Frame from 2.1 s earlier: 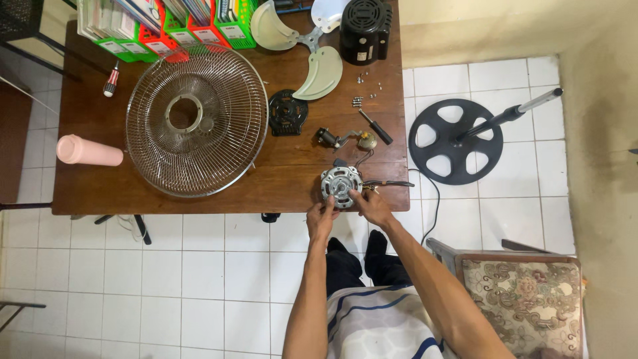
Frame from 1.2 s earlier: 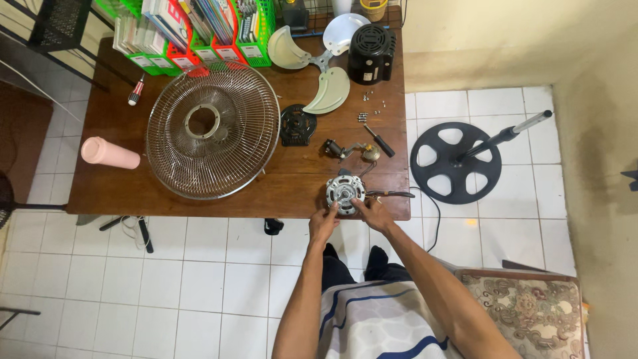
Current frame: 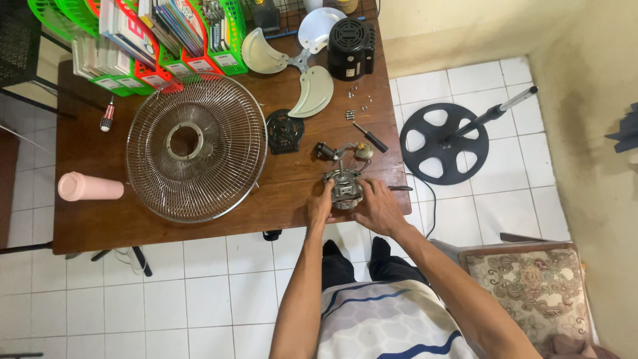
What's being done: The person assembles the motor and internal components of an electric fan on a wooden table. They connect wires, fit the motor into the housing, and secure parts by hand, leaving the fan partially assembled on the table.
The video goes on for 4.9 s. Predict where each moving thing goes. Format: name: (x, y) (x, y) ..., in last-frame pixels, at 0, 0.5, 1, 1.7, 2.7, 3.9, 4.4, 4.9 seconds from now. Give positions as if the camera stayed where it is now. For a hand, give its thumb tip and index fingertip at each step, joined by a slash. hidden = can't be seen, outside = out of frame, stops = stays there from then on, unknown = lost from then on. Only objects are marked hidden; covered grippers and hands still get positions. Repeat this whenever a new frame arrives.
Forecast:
left hand: (332, 179)/(328, 201) (330, 190)/(332, 212) (338, 205)/(318, 185) (351, 206)/(330, 178) (346, 210)/(327, 178) (321, 208)/(320, 216) (309, 172)/(304, 170) (328, 152)/(310, 134)
right hand: (355, 213)/(361, 178) (360, 215)/(347, 185) (347, 213)/(343, 176) (353, 209)/(350, 173) (352, 211)/(349, 170) (382, 208)/(382, 205) (388, 168)/(389, 171) (365, 149)/(367, 148)

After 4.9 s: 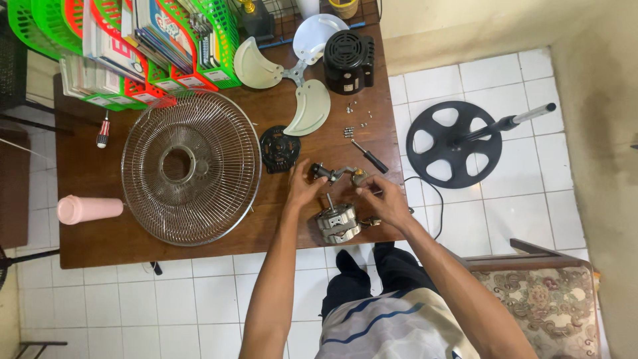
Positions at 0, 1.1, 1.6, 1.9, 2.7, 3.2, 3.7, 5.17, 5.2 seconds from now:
black oscillation gearbox with linkage: (320, 173) (358, 183) (355, 213) (341, 234) (308, 261) (323, 258) (320, 248) (337, 230) (338, 231)
left hand: (325, 180)/(306, 160) (367, 192)/(355, 168) (364, 230)/(356, 199) (345, 254)/(342, 226) (327, 265)/(301, 252) (318, 265)/(302, 236) (295, 231)/(316, 226) (324, 228)/(328, 215) (325, 227)/(329, 216)
right hand: (360, 191)/(362, 188) (369, 199)/(364, 174) (372, 230)/(370, 214) (357, 249)/(358, 236) (336, 255)/(337, 243) (338, 253)/(328, 235) (338, 257)/(330, 239) (346, 247)/(344, 234) (347, 248)/(345, 235)

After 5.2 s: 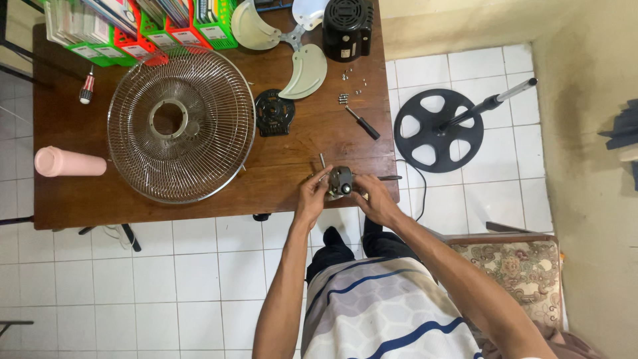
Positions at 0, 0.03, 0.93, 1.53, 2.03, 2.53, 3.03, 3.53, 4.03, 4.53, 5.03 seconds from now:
black oscillation gearbox with linkage: (342, 181) (343, 181) (341, 188) (339, 181) (339, 186) (337, 189) (336, 189) (333, 188) stops
right hand: (352, 195)/(350, 183) (352, 196)/(350, 185) (343, 203)/(351, 171) (352, 184)/(347, 163) (336, 208)/(341, 169) (338, 213)/(334, 173) (335, 210)/(331, 172) (336, 205)/(333, 170) (336, 205)/(337, 168) (371, 170)/(371, 162) (363, 120)/(364, 118)

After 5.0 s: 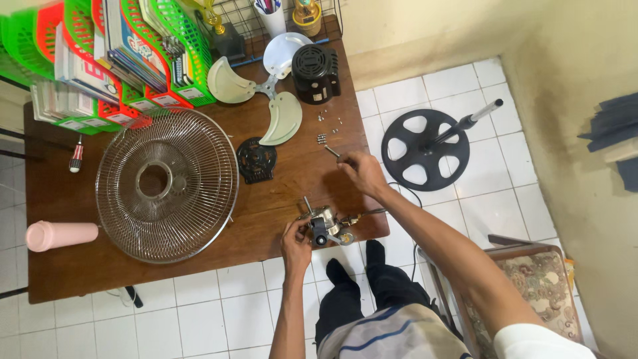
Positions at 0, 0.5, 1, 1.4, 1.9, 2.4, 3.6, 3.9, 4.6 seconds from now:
black-handled screwdriver: (338, 156) (338, 156) (338, 156) (338, 156) (338, 156) (343, 165) (340, 176) stops
small silver screw: hidden hidden hidden (312, 154) (341, 202) hidden (323, 258) hidden hidden
right hand: (341, 165)/(342, 162) (321, 148)/(324, 138) (317, 145)/(316, 141) (313, 155)/(315, 153) (347, 206)/(346, 197) (353, 175)/(356, 172) (324, 261)/(326, 254) (319, 253)/(324, 247) (320, 255)/(324, 250)

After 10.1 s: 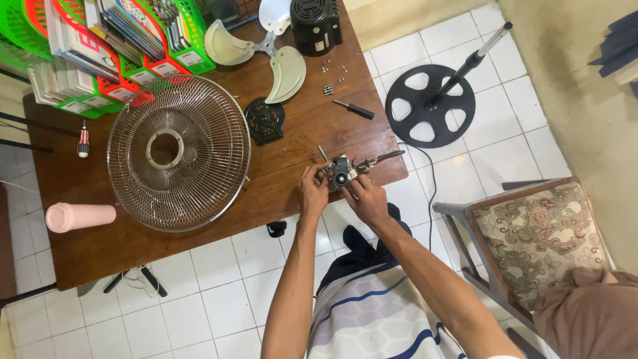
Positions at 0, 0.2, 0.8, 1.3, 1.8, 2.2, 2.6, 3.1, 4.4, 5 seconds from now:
black-handled screwdriver: (355, 110) (355, 110) (355, 110) (355, 110) (355, 110) (354, 104) (355, 104) (374, 148) (359, 170) hidden
right hand: (343, 189)/(347, 185) (344, 191)/(345, 185) (360, 189)/(363, 182) (364, 172)/(365, 166) (362, 115)/(364, 107) (357, 112)/(360, 99) (358, 111)/(362, 104) (386, 152)/(382, 142) (354, 186)/(362, 179) (357, 187)/(352, 178)

